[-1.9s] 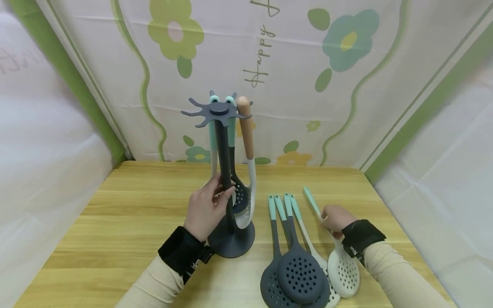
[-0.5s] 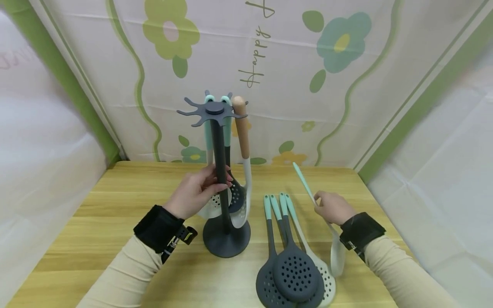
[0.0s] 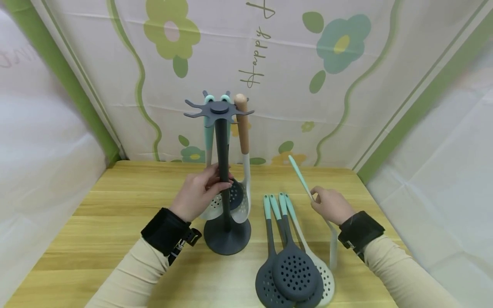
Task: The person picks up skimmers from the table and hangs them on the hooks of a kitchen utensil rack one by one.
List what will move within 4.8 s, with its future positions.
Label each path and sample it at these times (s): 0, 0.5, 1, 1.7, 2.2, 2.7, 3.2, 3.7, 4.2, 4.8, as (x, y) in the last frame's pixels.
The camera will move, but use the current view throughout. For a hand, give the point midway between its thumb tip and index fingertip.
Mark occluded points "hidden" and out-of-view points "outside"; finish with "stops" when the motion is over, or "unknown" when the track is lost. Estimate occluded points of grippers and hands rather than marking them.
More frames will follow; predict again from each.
white skimmer with mint handle: (321, 210) (318, 208) (315, 203) (311, 197) (309, 193) (303, 188) (299, 184) (295, 180) (293, 177) (288, 174)
right hand: (313, 200) (311, 198) (309, 194) (306, 190) (305, 187) (302, 185) (297, 181) (294, 179) (293, 178) (287, 178)

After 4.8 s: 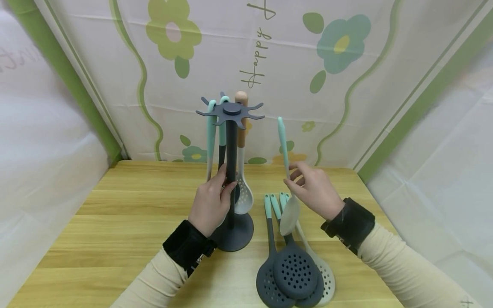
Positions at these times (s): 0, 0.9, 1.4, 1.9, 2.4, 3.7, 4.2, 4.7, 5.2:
white skimmer with mint handle: (288, 174) (282, 171) (278, 169) (276, 166) (273, 165) (263, 166) (259, 167) (260, 161) (257, 160)
right hand: (287, 177) (281, 176) (277, 174) (274, 172) (272, 169) (262, 170) (258, 172) (258, 167) (256, 166)

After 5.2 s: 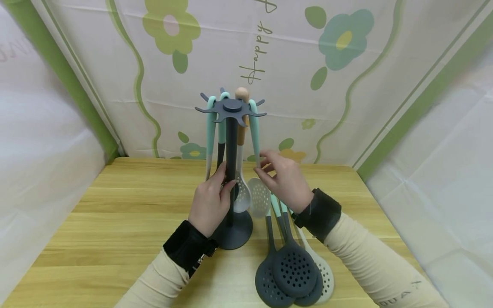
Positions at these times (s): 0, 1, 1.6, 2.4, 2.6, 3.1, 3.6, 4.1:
right hand: (256, 164) (253, 165) (261, 175) (280, 205) (282, 210) (285, 215) (286, 219) (286, 219)

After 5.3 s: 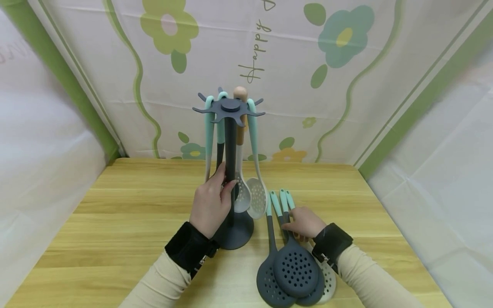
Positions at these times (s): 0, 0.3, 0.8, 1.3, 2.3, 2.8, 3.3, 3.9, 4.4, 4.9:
dark gray skimmer with mint handle: (291, 237) (292, 238) (295, 229) (293, 222) (291, 217) (292, 214) (291, 211) (292, 208) (292, 206) (292, 203)
right hand: (287, 230) (286, 227) (289, 213) (288, 208) (287, 204) (287, 203) (287, 202) (288, 202) (289, 201) (289, 198)

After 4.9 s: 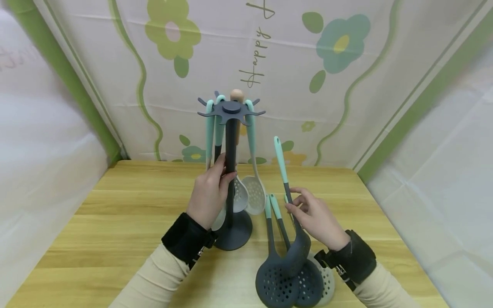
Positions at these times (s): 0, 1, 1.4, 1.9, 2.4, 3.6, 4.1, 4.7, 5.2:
dark gray skimmer with mint handle: (290, 204) (291, 197) (290, 196) (290, 191) (287, 185) (282, 176) (281, 172) stops
right hand: (288, 199) (289, 196) (289, 196) (288, 193) (286, 189) (282, 181) (281, 179) stops

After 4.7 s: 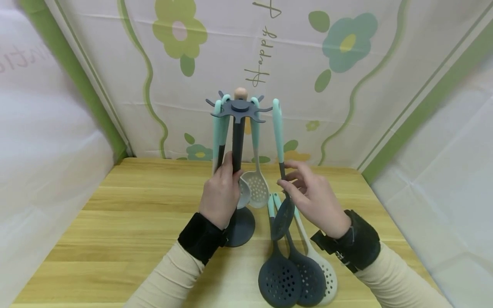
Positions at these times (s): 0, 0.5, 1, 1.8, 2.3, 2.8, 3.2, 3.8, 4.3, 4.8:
dark gray skimmer with mint handle: (282, 169) (282, 171) (280, 171) (267, 173) (265, 173) (268, 172) (268, 168) (265, 166) stops
right hand: (282, 175) (283, 177) (281, 178) (267, 180) (264, 181) (268, 181) (267, 176) (263, 176) (267, 180) (273, 184)

